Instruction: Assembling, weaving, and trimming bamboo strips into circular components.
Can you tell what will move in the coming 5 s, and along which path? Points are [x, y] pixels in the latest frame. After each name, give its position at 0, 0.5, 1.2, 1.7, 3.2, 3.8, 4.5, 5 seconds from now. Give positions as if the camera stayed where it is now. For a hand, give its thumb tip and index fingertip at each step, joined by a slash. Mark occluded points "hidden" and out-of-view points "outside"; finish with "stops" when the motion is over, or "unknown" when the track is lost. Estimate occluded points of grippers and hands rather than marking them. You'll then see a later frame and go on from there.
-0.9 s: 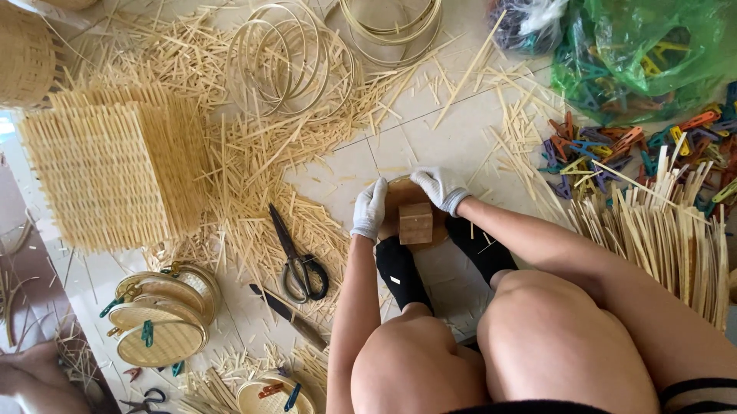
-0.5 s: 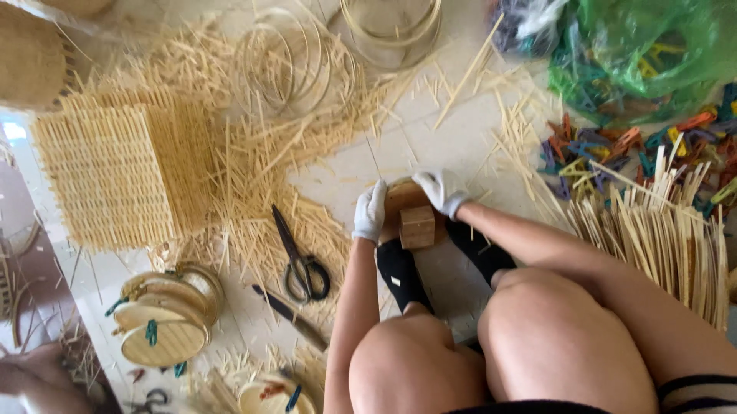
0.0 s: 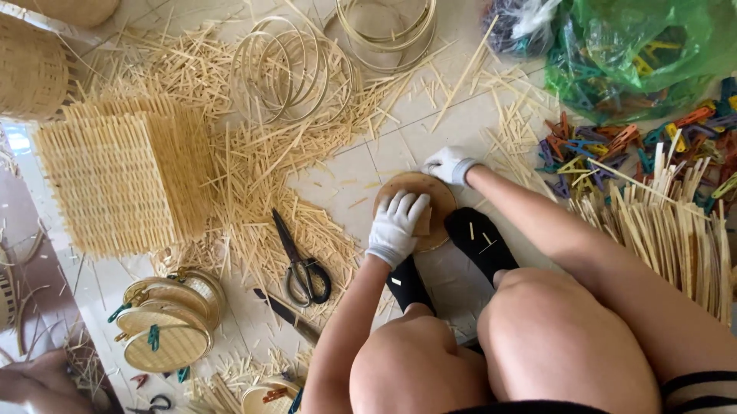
round wooden mold with block handle: [415, 210] [309, 205] stops
left hand: [419, 236]/[426, 197] [328, 202]/[284, 189] [377, 197]/[374, 195] [381, 192]/[378, 189] [376, 194]/[374, 188] [378, 194]/[375, 190] [374, 198]/[372, 198] [384, 208]/[377, 210]
right hand: [424, 170]/[424, 168] [422, 170]/[424, 168] [402, 169]/[406, 165] [421, 178]/[427, 173] [435, 179]/[439, 175] [407, 171]/[407, 168] [401, 176]/[399, 173] [622, 192]/[648, 171]

